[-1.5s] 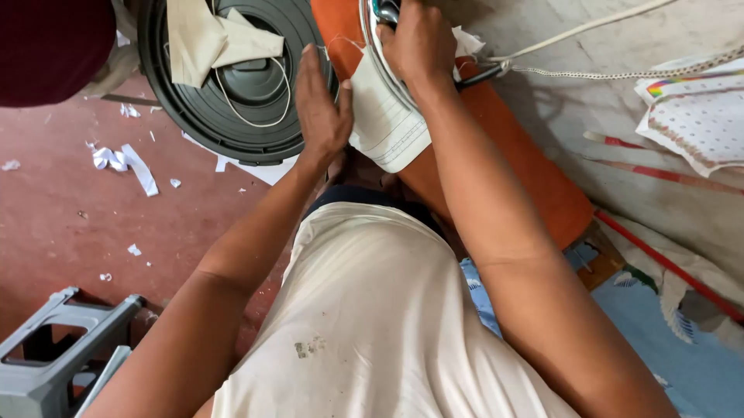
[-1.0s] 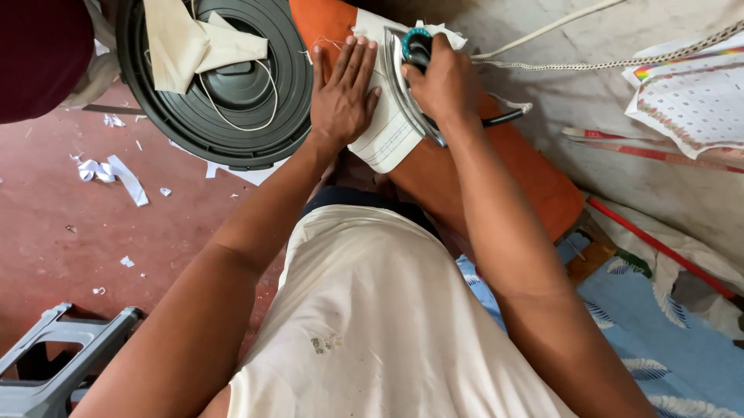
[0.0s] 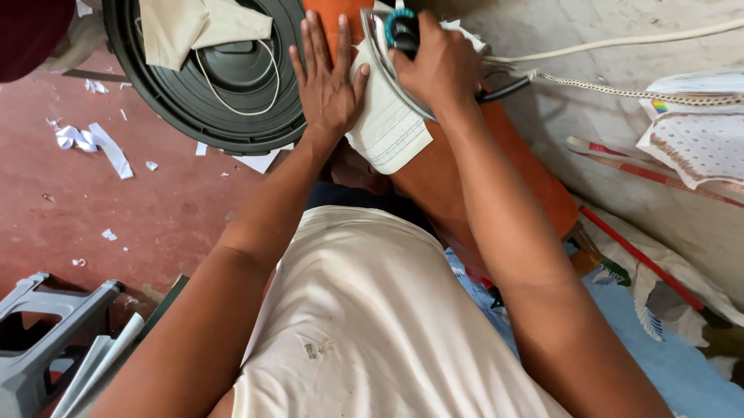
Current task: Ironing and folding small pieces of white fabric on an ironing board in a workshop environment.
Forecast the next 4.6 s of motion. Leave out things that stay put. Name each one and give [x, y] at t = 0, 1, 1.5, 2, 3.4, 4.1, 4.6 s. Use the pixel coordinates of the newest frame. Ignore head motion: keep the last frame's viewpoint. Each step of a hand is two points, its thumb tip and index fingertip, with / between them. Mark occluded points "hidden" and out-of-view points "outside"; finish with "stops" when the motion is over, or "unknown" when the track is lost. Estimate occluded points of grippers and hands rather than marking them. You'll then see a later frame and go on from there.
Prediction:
electric iron with teal dial: [413, 60] [386, 45] [437, 85] [453, 120] [422, 72] [424, 74] [457, 112]
white fabric piece with stitched hem: [386, 114] [386, 114] [386, 114] [386, 114] [386, 114] [391, 107] [395, 88]
left hand: [368, 63]/[341, 18] [348, 65]/[314, 26] [400, 75]/[398, 31] [406, 81]/[400, 36] [384, 77]/[356, 28] [379, 35]/[385, 0] [375, 24]/[365, 22]
right hand: [395, 51]/[422, 35] [370, 39]/[389, 5] [421, 65]/[456, 49] [441, 104]/[467, 104] [407, 71]/[427, 57] [407, 67]/[435, 56] [438, 103]/[464, 85]

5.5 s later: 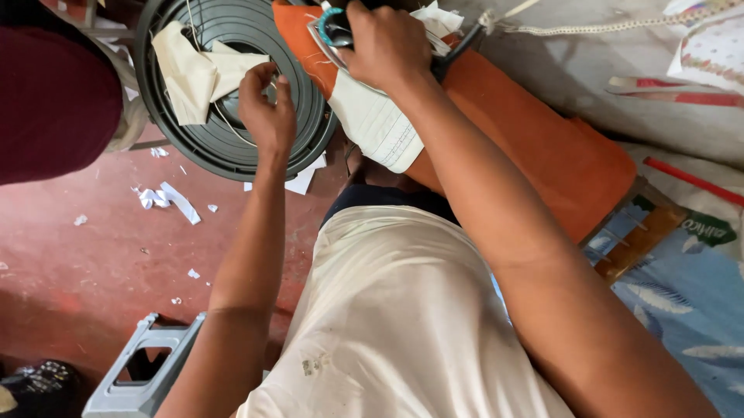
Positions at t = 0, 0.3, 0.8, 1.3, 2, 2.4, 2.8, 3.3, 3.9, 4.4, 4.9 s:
electric iron with teal dial: [358, 42] [372, 50] [444, 93] [488, 139] [641, 292] [627, 269] [628, 262] [627, 263] stops
white fabric piece with stitched hem: [372, 114] [372, 114] [372, 114] [372, 114] [395, 114] [307, 81] [250, 105] [223, 157] [209, 154] [217, 131] [211, 144]
left hand: [280, 77]/[273, 68] [328, 70]/[306, 19] [384, 89]/[371, 43] [390, 96]/[377, 46] [424, 32]/[413, 33] [249, 15]/[252, 48] [125, 89]/[148, 109] [53, 119]/[81, 141] [146, 177]/[161, 176] [229, 164]/[212, 158] [234, 208]/[221, 195]
right hand: [342, 50]/[362, 27] [354, 48]/[377, 20] [425, 82]/[449, 49] [478, 123]/[507, 100] [645, 268]/[665, 276] [633, 250]/[657, 254] [635, 235]/[649, 249] [646, 236]/[683, 238] [242, 96]/[229, 52] [255, 60]/[243, 48] [246, 67]/[223, 64]

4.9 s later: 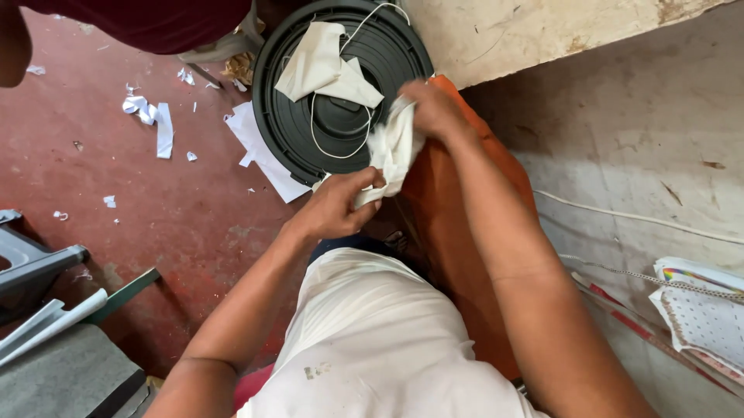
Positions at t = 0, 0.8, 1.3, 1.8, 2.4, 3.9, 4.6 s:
white fabric piece with stitched hem: [391, 149] [424, 117] [438, 167] [468, 190] [467, 183] [479, 189] [473, 184]
red spray bottle with black trigger: [482, 397] [482, 397] [482, 397] [482, 397] [482, 397] [480, 395] [495, 299]
left hand: [378, 205]/[380, 190] [381, 163]/[372, 157] [406, 235]/[403, 233] [458, 263]/[424, 226] [456, 223]/[420, 192] [483, 261]/[493, 230] [472, 269]/[496, 244]
right hand: [414, 109]/[397, 94] [488, 118]/[486, 113] [536, 180]/[535, 174] [548, 220]/[553, 215] [522, 236]/[536, 215] [486, 408]/[494, 408] [506, 283]/[504, 279]

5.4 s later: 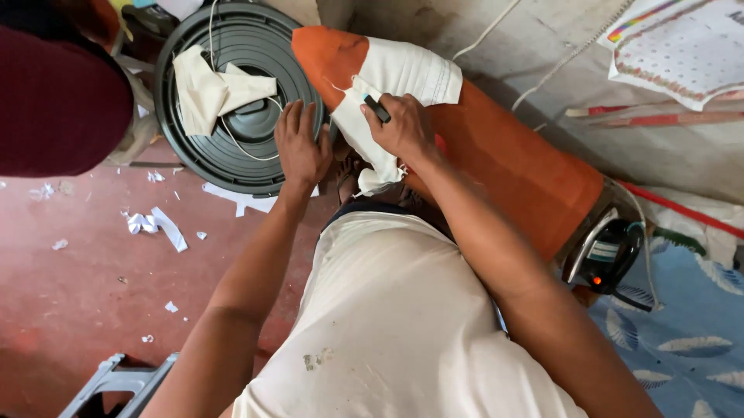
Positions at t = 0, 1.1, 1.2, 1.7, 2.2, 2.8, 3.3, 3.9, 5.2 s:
electric iron with teal dial: [604, 252] [604, 252] [604, 252] [604, 252] [618, 264] [464, 166] [431, 154] [403, 125] [428, 129]
red spray bottle with black trigger: [405, 125] [555, 289] [555, 286] [562, 284] stops
left hand: [324, 126]/[313, 104] [424, 146]/[421, 129] [423, 143]/[421, 123] [432, 153]/[422, 133] [417, 153]/[409, 130] [398, 159]/[403, 129] [374, 132]/[381, 108] [357, 126]/[351, 100] [361, 131]/[359, 103]
right hand: [366, 106]/[384, 117] [572, 285]/[576, 284] [573, 286]/[577, 284] [636, 268]/[650, 272] [636, 250]/[642, 247] [464, 167]/[466, 146] [418, 148]/[425, 125] [389, 122]/[402, 98] [411, 125]/[428, 114]

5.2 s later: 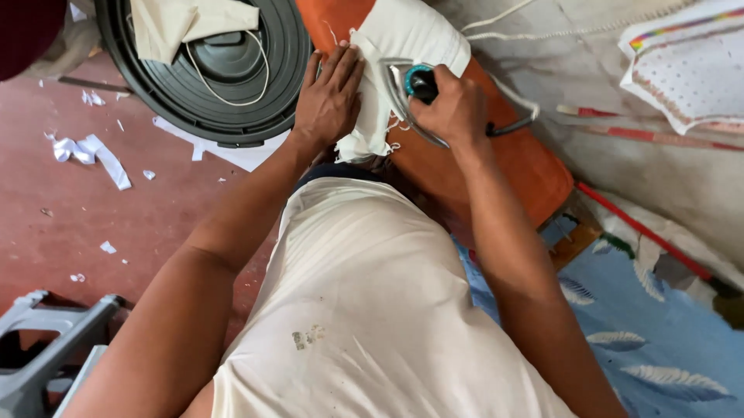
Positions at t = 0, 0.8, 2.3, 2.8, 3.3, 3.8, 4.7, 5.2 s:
electric iron with teal dial: [430, 102] [383, 55] [370, 54] [416, 106] [433, 125] [430, 126] [449, 158] [393, 75]
left hand: [361, 91]/[363, 58] [345, 94]/[341, 61] [328, 56]/[317, 16] [375, 87]/[375, 47] [381, 92]/[378, 53] [380, 96]/[375, 54] [372, 49]/outside [327, 31]/outside
right hand: [417, 96]/[437, 87] [368, 51]/[392, 36] [352, 49]/[379, 31] [399, 99]/[424, 89] [416, 118]/[442, 110] [413, 120]/[437, 110] [437, 146]/[462, 147] [373, 68]/[398, 58]

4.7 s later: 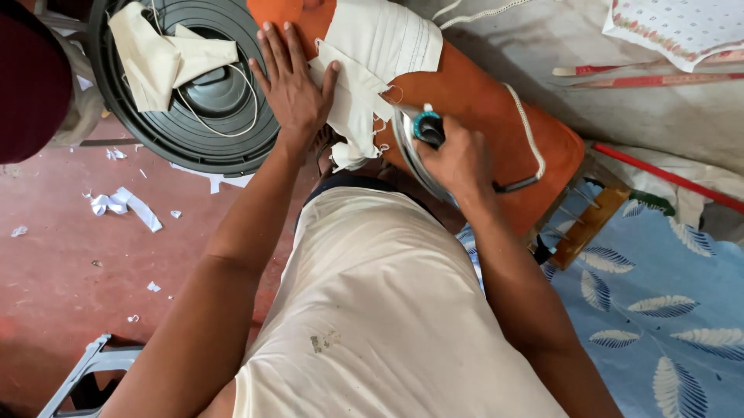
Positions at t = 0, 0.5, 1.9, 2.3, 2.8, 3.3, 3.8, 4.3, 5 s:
electric iron with teal dial: [432, 151] [360, 82] [439, 105] [416, 93] [410, 118] [429, 80] [428, 88] [434, 160] [410, 113]
left hand: [337, 60]/[285, 24] [290, 54]/[248, 26] [394, 161]/[391, 115] [384, 167]/[387, 123] [378, 172]/[371, 135] [398, 155]/[390, 113] [367, 137]/[353, 101] [428, 84]/[431, 44] [378, 161]/[371, 114]
right hand: [419, 142]/[444, 137] [340, 79]/[361, 64] [420, 90]/[441, 86] [398, 89]/[415, 79] [390, 126]/[407, 112] [413, 62]/[444, 49] [410, 90]/[419, 71] [405, 179]/[415, 161] [395, 108]/[414, 100]

